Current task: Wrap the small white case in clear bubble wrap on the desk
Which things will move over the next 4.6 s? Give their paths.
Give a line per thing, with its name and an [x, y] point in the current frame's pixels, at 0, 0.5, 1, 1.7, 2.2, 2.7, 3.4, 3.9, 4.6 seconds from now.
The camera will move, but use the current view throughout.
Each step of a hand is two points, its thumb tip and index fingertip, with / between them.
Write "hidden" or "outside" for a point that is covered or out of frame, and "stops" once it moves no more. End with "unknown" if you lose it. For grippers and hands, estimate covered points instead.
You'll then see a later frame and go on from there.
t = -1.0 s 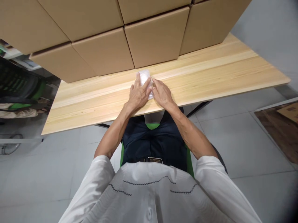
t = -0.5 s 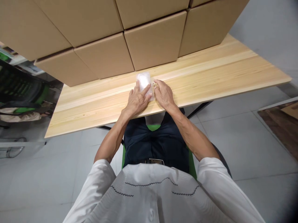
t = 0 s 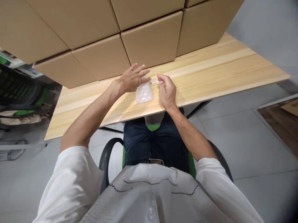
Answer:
clear bubble wrap sheet: [144, 92] [140, 85] [139, 85] [140, 86] [140, 87] [137, 85] [141, 86] stops
left hand: [141, 90]/[152, 80] [139, 84]/[133, 84] [136, 98]/[129, 83] [143, 101]/[136, 83] [138, 103]/[137, 82] [147, 103]/[145, 88] [150, 104]/[147, 89] [148, 103]/[142, 85] [122, 84]/[131, 81]
right hand: [159, 81]/[155, 77] [157, 83]/[153, 80] [150, 91]/[148, 81] [145, 99]/[142, 83] [143, 85]/[139, 78] [137, 87]/[132, 88] [132, 74]/[136, 83] unknown

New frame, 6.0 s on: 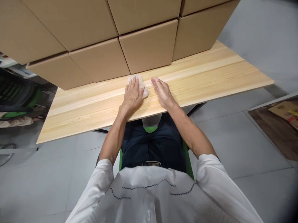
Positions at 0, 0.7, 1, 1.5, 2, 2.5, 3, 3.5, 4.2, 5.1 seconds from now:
clear bubble wrap sheet: [139, 85] [139, 88] [137, 85] [137, 85] [140, 87] [140, 87] [139, 88] [130, 83] [123, 93] [128, 97]
left hand: [144, 87]/[140, 77] [138, 89]/[132, 80] [143, 95]/[138, 86] [143, 95]/[138, 85] [108, 88]/[107, 84] [113, 86]/[119, 85] [132, 89]/[132, 86] unknown
right hand: [156, 75]/[147, 77] [149, 82]/[144, 79] [138, 89]/[135, 85] [138, 90]/[135, 86] [169, 70]/[161, 69] [153, 82]/[151, 82] [142, 88]/[142, 85] [132, 99]/[125, 91] [129, 118]/[121, 115] [120, 111]/[116, 104]

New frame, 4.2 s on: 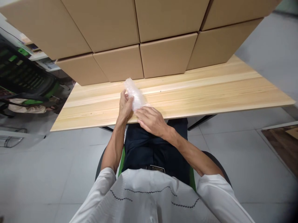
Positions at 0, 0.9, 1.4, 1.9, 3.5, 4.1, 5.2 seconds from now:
clear bubble wrap sheet: [135, 95] [140, 99] [138, 104] [146, 105] [152, 103] [152, 102] [153, 100]
small white case: hidden [145, 97] [146, 98] [158, 95] [171, 90] [171, 89] [156, 106]
left hand: [133, 96]/[127, 89] [129, 94]/[133, 99] [133, 99]/[133, 101] unknown
right hand: [138, 119]/[131, 115] [131, 111]/[127, 103] [140, 114]/[135, 111] [162, 106]/[159, 101] [186, 92]/[182, 90] [173, 96]/[171, 88] [160, 110]/[151, 104]

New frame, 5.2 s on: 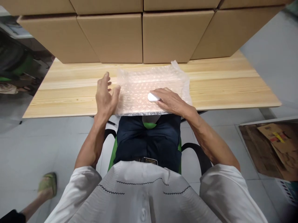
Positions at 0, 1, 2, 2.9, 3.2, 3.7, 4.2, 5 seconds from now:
clear bubble wrap sheet: [151, 90] [154, 86] [157, 84] [158, 84] [159, 85] [154, 83] [149, 82] [143, 83]
small white case: [154, 97] [154, 100] [159, 97] [158, 100] [159, 100] [171, 97] [166, 97] [159, 102]
left hand: [122, 88]/[111, 74] [146, 105]/[150, 103] [151, 101]/[151, 102] stops
right hand: [158, 101]/[149, 94] [156, 102]/[148, 98] [184, 100]/[179, 101] [160, 100]/[156, 102] [160, 102]/[154, 100] [172, 99]/[166, 95] [167, 104]/[163, 94] [162, 99]/[158, 102]

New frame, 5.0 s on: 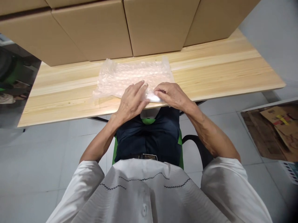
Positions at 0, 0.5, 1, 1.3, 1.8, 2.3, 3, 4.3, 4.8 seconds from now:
small white case: [154, 97] [152, 98] [151, 97] [151, 96] [147, 97] [148, 94] [150, 88] stops
left hand: [149, 101]/[150, 87] [144, 96]/[144, 99] [144, 96]/[146, 97] [146, 95]/[146, 96] [143, 94]/[146, 91] [136, 98]/[134, 86] [104, 92]/[100, 97] [149, 93]/[150, 87] [149, 92]/[150, 86]
right hand: [156, 93]/[153, 97] [156, 97]/[153, 94] [157, 94]/[150, 92] [153, 107]/[143, 106] [150, 101]/[144, 97] [152, 97]/[148, 94] [153, 91]/[159, 92] [154, 85]/[150, 86] [155, 91]/[151, 88]

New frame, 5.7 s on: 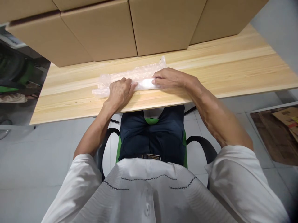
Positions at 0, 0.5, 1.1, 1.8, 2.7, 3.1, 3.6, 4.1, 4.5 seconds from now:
small white case: [148, 83] [147, 83] [147, 83] [153, 83] [149, 84] [146, 79] [146, 76] [143, 77] [142, 76]
left hand: [135, 84]/[131, 88] [122, 84]/[119, 89] [101, 83]/[99, 79] [147, 88]/[150, 82] [145, 89]/[146, 84] [144, 82]/[142, 84] [141, 71]/[139, 76] [140, 71]/[139, 73] [141, 81]/[138, 76]
right hand: [152, 83]/[154, 86] [146, 77]/[152, 76] [151, 76]/[155, 74] [157, 72]/[162, 72] [154, 87]/[150, 85] [152, 81]/[150, 81] [151, 70]/[151, 74] [147, 80]/[144, 77] [147, 79]/[145, 78]

